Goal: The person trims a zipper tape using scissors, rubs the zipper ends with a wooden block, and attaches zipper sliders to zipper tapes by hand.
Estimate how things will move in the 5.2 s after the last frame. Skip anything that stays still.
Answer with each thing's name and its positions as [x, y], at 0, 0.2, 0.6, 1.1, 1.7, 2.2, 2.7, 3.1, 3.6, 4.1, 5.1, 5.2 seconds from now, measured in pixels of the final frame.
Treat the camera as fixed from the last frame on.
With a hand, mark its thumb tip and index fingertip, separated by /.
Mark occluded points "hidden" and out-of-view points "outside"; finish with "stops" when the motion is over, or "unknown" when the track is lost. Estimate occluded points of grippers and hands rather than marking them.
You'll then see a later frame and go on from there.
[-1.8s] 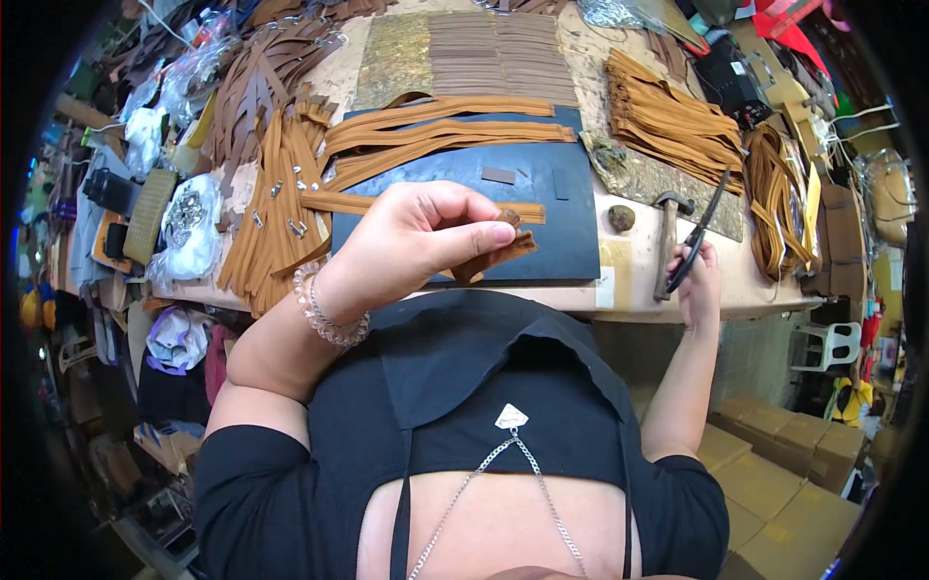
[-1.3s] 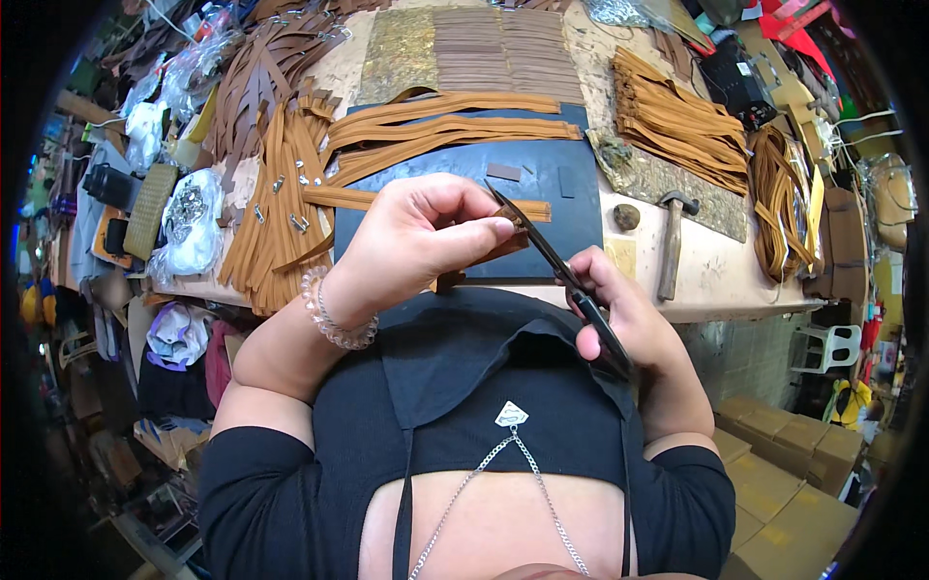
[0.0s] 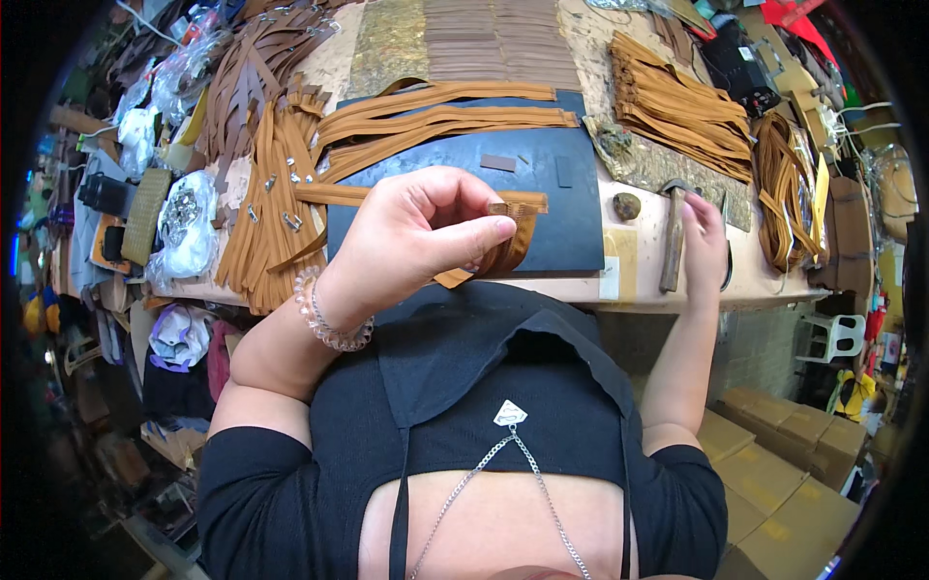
tan zipper tape: [486, 265] [494, 267] [483, 273] [483, 282] [495, 271] [471, 286] [461, 267] [468, 247] [445, 239] [451, 238] [431, 222] [434, 223]
left hand: [501, 231]/[497, 222] [505, 236]/[499, 223] [476, 230]/[467, 222] [482, 241]/[479, 232] [467, 240]/[473, 229] [472, 250]/[474, 244] [412, 171]/[403, 193] [293, 112]/[290, 101] [200, 203]/[187, 202] [192, 166]/[189, 163] [464, 246]/[463, 262] [470, 239]/[470, 259]
right hand: [679, 208]/[681, 199] [545, 228]/[533, 203] [500, 232]/[500, 226] [506, 226]/[501, 238] [490, 251]/[500, 246] [503, 249]/[493, 254] [527, 229]/[514, 232] [576, 239]/[569, 212] [529, 249]/[514, 245] [535, 250]/[523, 247] [474, 253]/[467, 237] [473, 254]/[475, 241]

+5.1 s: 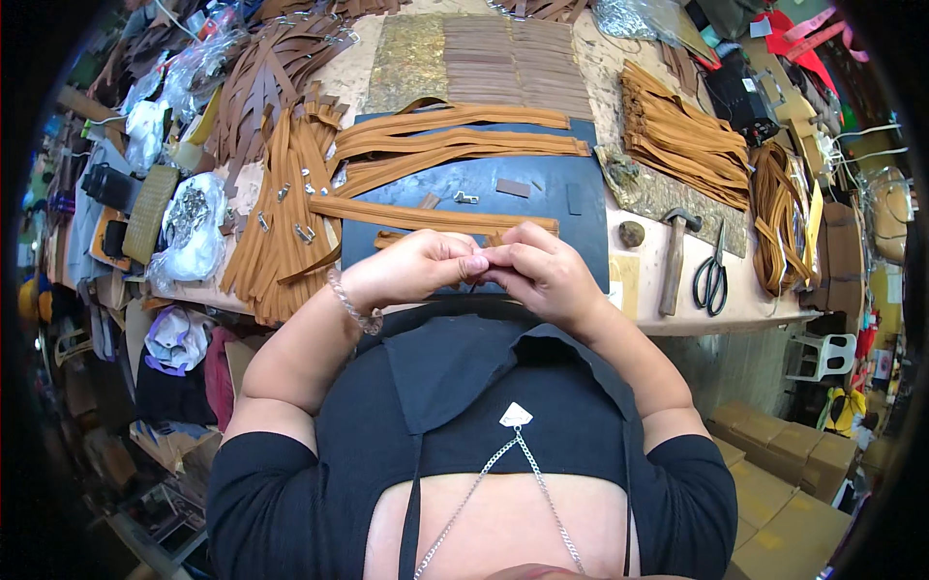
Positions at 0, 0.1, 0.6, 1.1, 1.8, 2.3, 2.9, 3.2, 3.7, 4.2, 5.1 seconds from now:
tan zipper tape: [453, 244] [454, 244] [496, 272] [498, 278] [510, 260] [509, 250] [514, 254] [509, 250] [532, 277] [517, 294] [527, 294]
metal zipper slider: hidden hidden [484, 239] [494, 258] [495, 270] [499, 277] [504, 264] [504, 272] [503, 275] [507, 267] [516, 272]
left hand: [481, 268]/[479, 283] [487, 261]/[485, 280] [473, 243]/[479, 254] [478, 264]/[477, 258] [475, 277]/[486, 264] [478, 281]/[489, 267] [485, 275]/[491, 259] [487, 278]/[493, 264] [491, 275]/[493, 277] [494, 254]/[495, 271] [506, 254]/[500, 277]
right hand: [492, 276]/[488, 259] [492, 277]/[494, 264] [512, 256]/[510, 245] [519, 272]/[513, 259] [530, 291]/[525, 278] [542, 290]/[525, 282] [530, 282]/[523, 268] [533, 284]/[522, 271] [516, 291]/[514, 272] [517, 279]/[508, 251] [525, 270]/[520, 259]

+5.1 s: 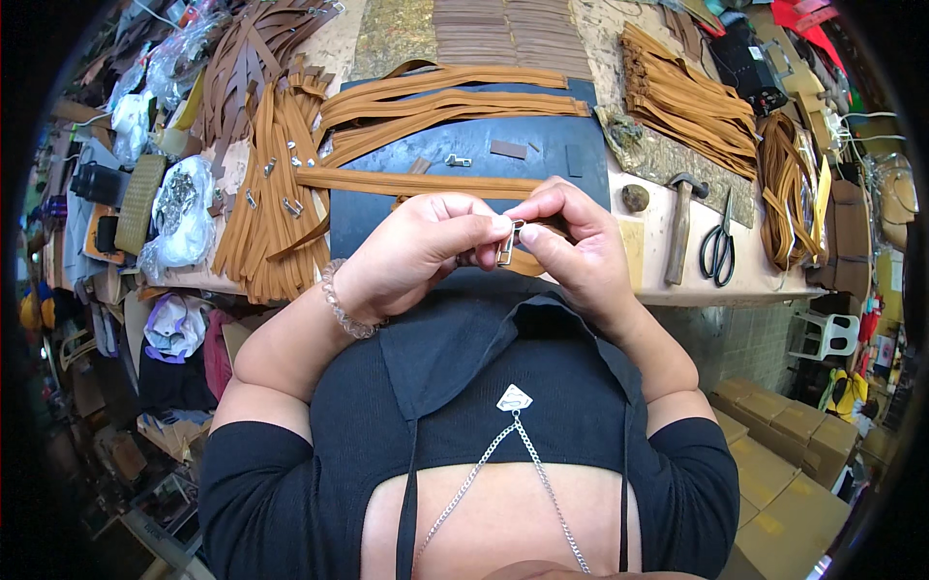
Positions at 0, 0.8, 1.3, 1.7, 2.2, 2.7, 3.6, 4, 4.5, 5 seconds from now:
tan zipper tape: [523, 261] [527, 224] [513, 200] [513, 191] [510, 192] [511, 189] [544, 233] [514, 231] [519, 256] [512, 258]
metal zipper slider: [511, 236] [506, 226] [507, 231] [504, 236] [502, 233] [505, 244] [534, 243] [532, 258] [513, 267] [522, 258]
left hand: [499, 218]/[493, 242] [491, 236]/[495, 224] [499, 257]/[487, 235] [493, 252]/[484, 234] [492, 253]/[481, 231] [496, 263]/[488, 240] [504, 256]/[515, 229] [496, 268]/[504, 248] [491, 261]/[484, 248] [492, 262]/[486, 250]
right hand: [521, 234]/[514, 223] [526, 245]/[524, 198] [525, 248]/[534, 238] [534, 254]/[540, 254] [537, 255]/[539, 255] [535, 257]/[537, 257] [539, 248]/[559, 212] [539, 263]/[558, 241] [527, 268]/[515, 249] [535, 252]/[519, 241]

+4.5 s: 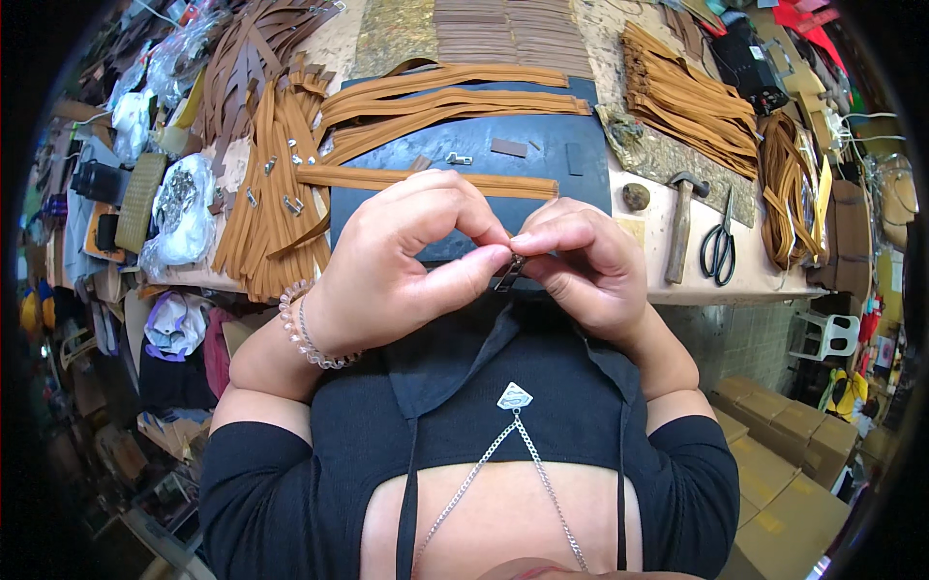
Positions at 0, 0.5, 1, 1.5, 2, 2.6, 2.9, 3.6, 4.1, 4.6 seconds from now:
tan zipper tape: [520, 254] [513, 256] [512, 254] [467, 237] [501, 241] [492, 244] [488, 228] [487, 234] [489, 239] [404, 198]
metal zipper slider: [514, 265] [523, 256] [516, 261] [513, 251] [500, 276] [497, 265] [505, 280] [509, 298] [502, 274] [509, 272]
left hand: [491, 259]/[485, 246] [492, 260]/[486, 247] [495, 258]/[484, 247] [487, 258]/[500, 230] [476, 261]/[492, 256] [485, 238]/[488, 218] [477, 287]/[490, 264] [474, 298]/[495, 282] [480, 283]/[471, 268] [493, 270]/[489, 256]
right hand: [528, 266]/[516, 247] [535, 250]/[520, 239] [532, 249]/[516, 246] [527, 250]/[526, 239] [520, 266]/[518, 259] [524, 257]/[519, 255] [522, 279]/[531, 279] [519, 307]/[533, 300] [511, 280]/[510, 265] [532, 265]/[516, 263]

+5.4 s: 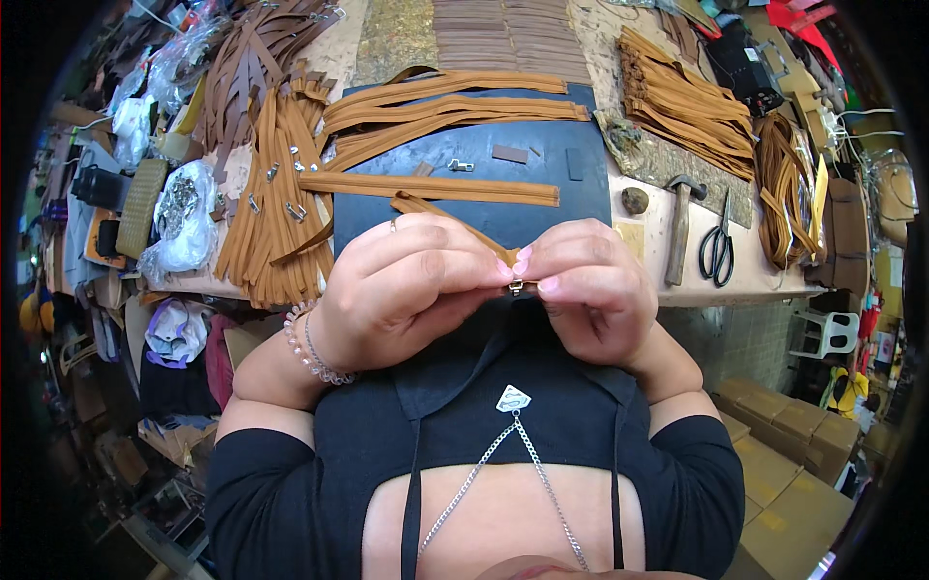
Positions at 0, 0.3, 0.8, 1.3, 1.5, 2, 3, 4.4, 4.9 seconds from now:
tan zipper tape: [483, 239] [486, 241] [498, 237] [506, 246] [514, 237] [498, 220] [481, 217] [499, 210] [499, 206]
metal zipper slider: [515, 287] [519, 298] [518, 278] [497, 251] [500, 243] [502, 233] [505, 216] [486, 234] [494, 237]
left hand: [485, 293]/[501, 274] [483, 300]/[502, 287] [487, 293]/[496, 271] [489, 256]/[489, 230] [491, 249]/[494, 219] [472, 240]/[488, 229] [465, 195]/[480, 185] [478, 246]/[477, 230] [485, 246]/[478, 233]
right hand: [531, 284]/[542, 283] [533, 296]/[565, 304] [516, 295]/[561, 269] [494, 289]/[528, 258] [503, 268]/[524, 242] [502, 259]/[518, 242] [500, 237]/[510, 254] [509, 248]/[519, 227] [515, 252]/[523, 244]

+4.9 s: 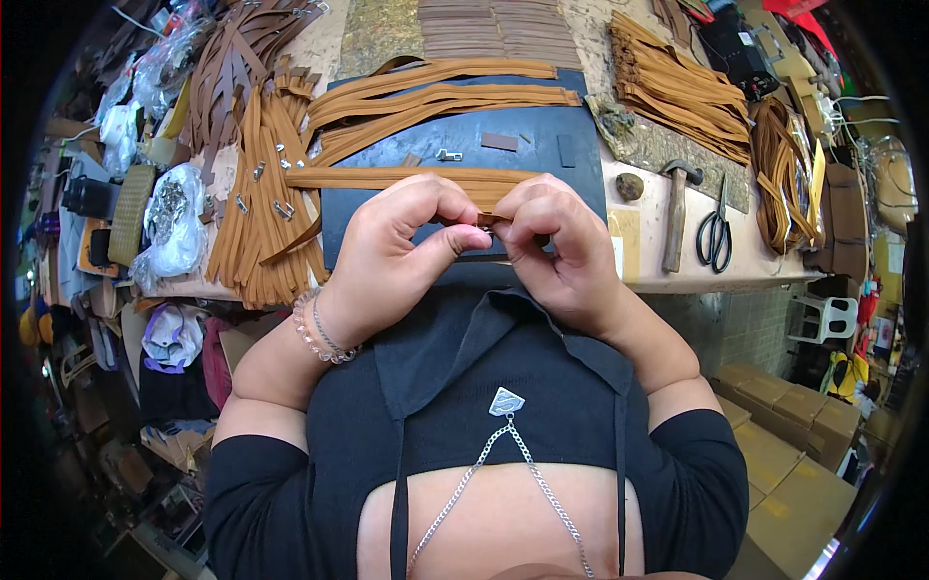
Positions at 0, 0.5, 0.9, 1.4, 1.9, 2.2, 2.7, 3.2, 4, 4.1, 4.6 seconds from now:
tan zipper tape: [488, 196] [499, 199] [499, 195] [472, 216] [470, 206] [417, 203] stops
metal zipper slider: [483, 228] [482, 232] [486, 220] hidden hidden hidden [414, 142] stops
crusted wooden block: [611, 119] [611, 119] [611, 119] [611, 119] [611, 119] [611, 119] [616, 138] [601, 169] [584, 180] [591, 181] [586, 200]
left hand: [475, 238]/[466, 224] [478, 243]/[470, 229] [477, 237]/[469, 230] [443, 203]/[454, 191] [378, 212]/[358, 217] [374, 193]/[359, 170] [495, 237]/[517, 215] [494, 233]/[519, 210] [512, 237]/[540, 216] [514, 238]/[537, 219] [527, 224]/[525, 217]
right hand: [505, 242]/[513, 234] [503, 246]/[535, 237] [503, 248]/[535, 242] [517, 232]/[551, 215] [569, 202]/[577, 191] [593, 178]/[600, 168] [600, 132]/[619, 117] [592, 199]/[604, 137] [571, 192]/[586, 166] [576, 195]/[592, 166] [575, 218]/[586, 186]

